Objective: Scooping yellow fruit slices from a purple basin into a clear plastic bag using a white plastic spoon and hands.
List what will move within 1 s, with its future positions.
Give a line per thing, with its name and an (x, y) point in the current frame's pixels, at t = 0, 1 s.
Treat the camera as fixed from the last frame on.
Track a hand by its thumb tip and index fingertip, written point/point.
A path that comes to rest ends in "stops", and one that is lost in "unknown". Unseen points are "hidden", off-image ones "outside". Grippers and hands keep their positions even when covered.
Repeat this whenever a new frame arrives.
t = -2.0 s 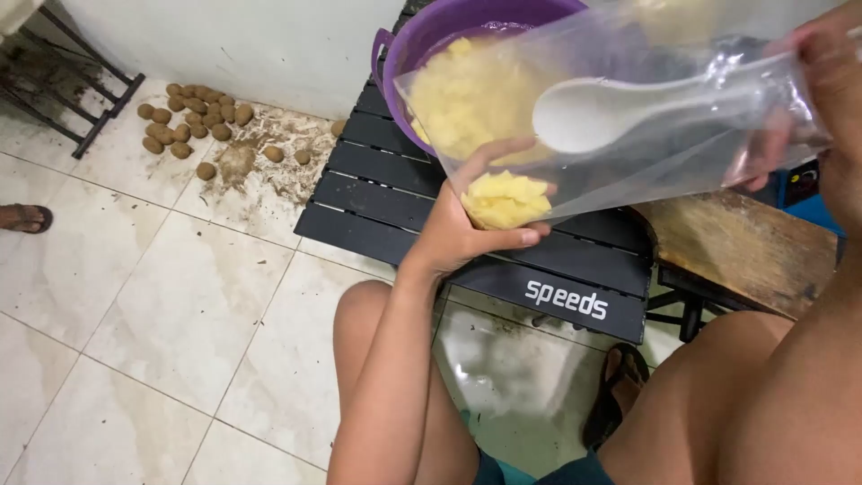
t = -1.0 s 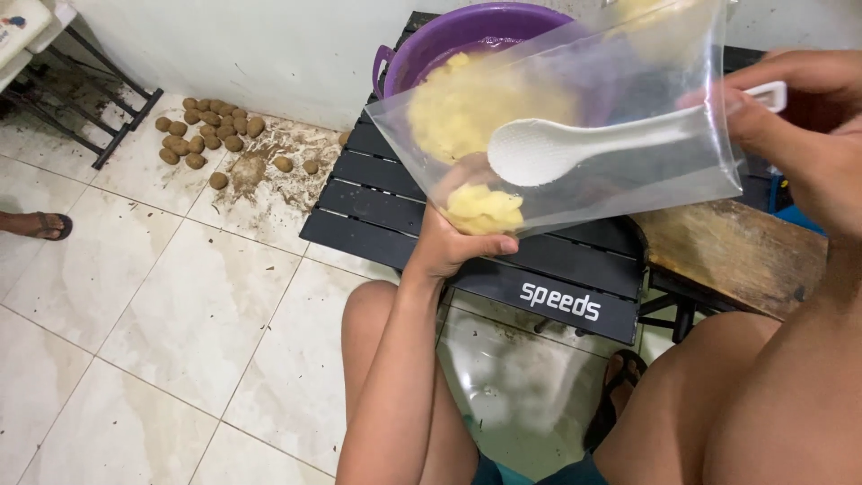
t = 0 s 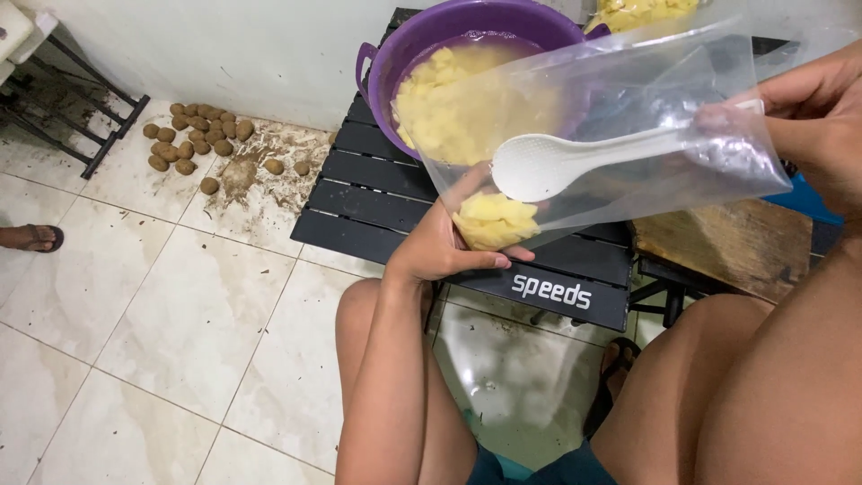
clear plastic bag with yellow slices: (593, 141) (529, 119)
white plastic spoon: (606, 152) (607, 105)
left hand: (508, 266)/(505, 158) (472, 207)/(482, 148)
right hand: (693, 117)/(688, 120) (712, 55)/(695, 60)

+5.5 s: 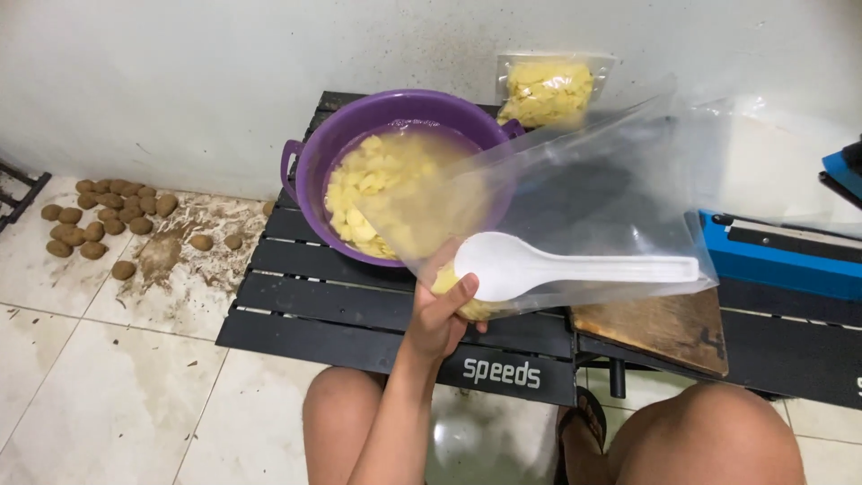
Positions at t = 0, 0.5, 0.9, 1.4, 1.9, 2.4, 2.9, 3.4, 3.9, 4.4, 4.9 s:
clear plastic bag with yellow slices: (545, 216) (469, 197) (409, 222) (383, 209) (364, 183) (326, 178) (334, 191) (340, 194) (342, 190) (339, 191) (352, 193)
white plastic spoon: (559, 268) (494, 253) (419, 263) (453, 204) (456, 196) (458, 189) (460, 184) (477, 175) (477, 180) (480, 181) (486, 182)
left hand: (471, 274)/(474, 238) (413, 287)/(412, 241) (372, 298)/(357, 255) (346, 279)/(345, 243) (374, 297)/(324, 213) (333, 302)/(306, 216) (320, 309)/(314, 218) (322, 292)/(324, 220) (317, 276)/(326, 220) (314, 283)/(319, 220) (352, 296)/(323, 223)

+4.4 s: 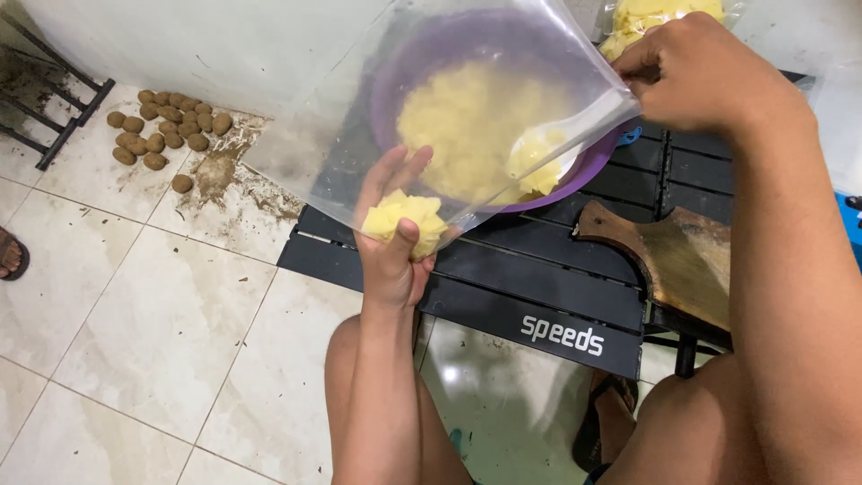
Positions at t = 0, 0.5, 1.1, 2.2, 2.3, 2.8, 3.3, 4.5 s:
clear plastic bag with yellow slices: (438, 119) (452, 122) (432, 114) (511, 118) (508, 117) (533, 128) (519, 123) (436, 129)
white plastic spoon: (579, 127) (587, 129) (603, 137) (586, 154) (580, 167) (592, 150) (605, 141) (650, 129)
spoonful of yellow slices: (537, 159) (535, 161) (549, 156) (531, 137) (516, 150) (524, 126) (543, 116) (570, 146)
left hand: (407, 220)/(404, 152) (444, 240)/(410, 155) (460, 218)/(407, 155) (526, 234)/(466, 159) (529, 235)/(466, 161) (557, 254)/(491, 167) (542, 249)/(483, 171) (394, 229)/(391, 168)
right hand: (653, 91)/(628, 106) (610, 110)/(627, 118) (661, 118)/(650, 123) (625, 149)/(608, 169) (627, 139)/(597, 177) (613, 170)/(612, 168) (638, 161)/(632, 164) (738, 91)/(708, 110)

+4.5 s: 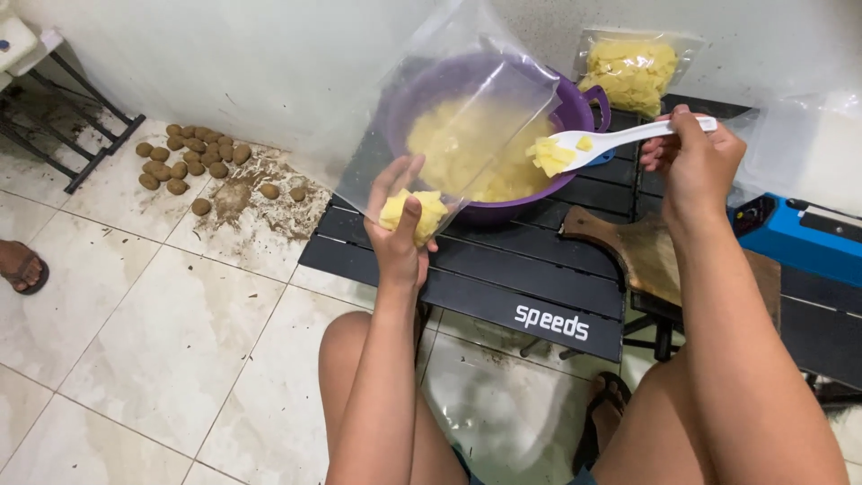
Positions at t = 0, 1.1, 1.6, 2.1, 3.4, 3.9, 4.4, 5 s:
clear plastic bag with yellow slices: (444, 128) (462, 131) (499, 137) (538, 145) (538, 160) stops
white plastic spoon: (613, 140) (545, 92) (537, 142) (583, 142) (575, 148) (584, 142) (591, 144) (582, 149)
spoonful of yellow slices: (551, 155) (480, 142) (474, 196) (510, 198) (501, 208) hidden hidden hidden
left hand: (412, 200)/(408, 162) (420, 202)/(422, 162) (464, 215)/(458, 166) (511, 248)/(479, 175) (520, 237)/(488, 185) stops
right hand: (676, 109)/(655, 124) (596, 27)/(586, 55) (573, 82)/(569, 106) (619, 80)/(616, 125) (606, 88)/(604, 129) (624, 81)/(618, 112) (632, 81)/(620, 108) (621, 91)/(628, 128)

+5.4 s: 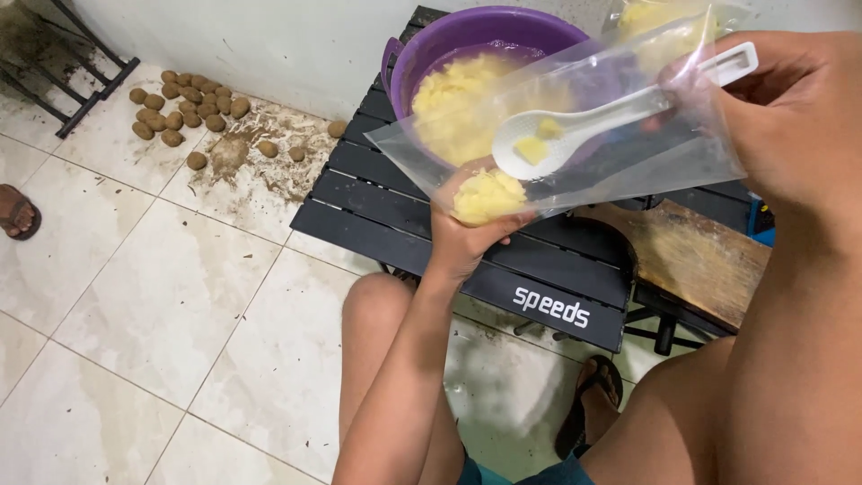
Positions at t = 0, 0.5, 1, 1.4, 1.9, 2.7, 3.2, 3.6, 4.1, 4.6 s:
clear plastic bag with yellow slices: (563, 128) (560, 129) (560, 129) (559, 129) (561, 129) (569, 134) (563, 95) (553, 94) (557, 135) (568, 144)
white plastic spoon: (606, 119) (591, 130) (573, 136) (585, 131) (591, 139) (585, 138) (608, 68) (597, 70) (552, 150) (576, 156)
left hand: (528, 219)/(502, 167) (528, 218)/(498, 166) (521, 213)/(500, 183) (522, 213)/(501, 171) (521, 215)/(492, 163) (512, 212)/(504, 180) (508, 176)/(507, 130) (497, 184)/(475, 142) (521, 226)/(501, 183) (518, 218)/(500, 163)
right hand: (664, 68)/(660, 86) (644, 84)/(644, 103) (620, 114)/(625, 121) (638, 103)/(639, 102) (641, 108)/(644, 104) (635, 135)/(629, 113) (670, 63)/(669, 44) (657, 66)/(645, 56) (602, 144)/(590, 139) (646, 152)/(619, 144)

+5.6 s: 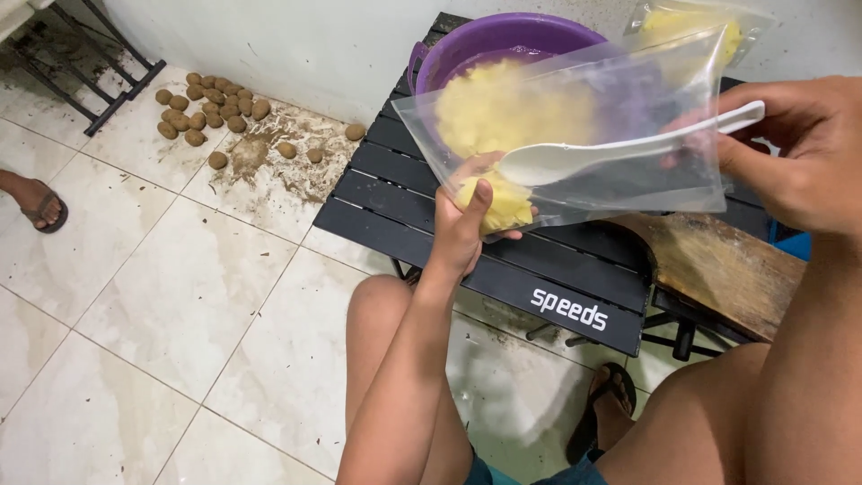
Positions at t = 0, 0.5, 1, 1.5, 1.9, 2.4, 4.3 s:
clear plastic bag with yellow slices: (566, 140) (570, 144) (560, 141) (546, 127) (560, 123) (565, 115) (482, 94)
white plastic spoon: (613, 151) (623, 142) (607, 157) (659, 111) (613, 136) (617, 115) hidden
left hand: (488, 183)/(503, 157) (482, 181)/(502, 157) (479, 178)/(500, 163) (464, 174)/(499, 155) (470, 180)/(504, 153) (456, 168)/(482, 155) (474, 168)/(455, 140)
right hand: (686, 133)/(671, 130) (695, 126)/(680, 119) (666, 148)/(646, 142) (757, 107)/(730, 95) (677, 121)/(670, 115) (688, 106)/(690, 93) unknown

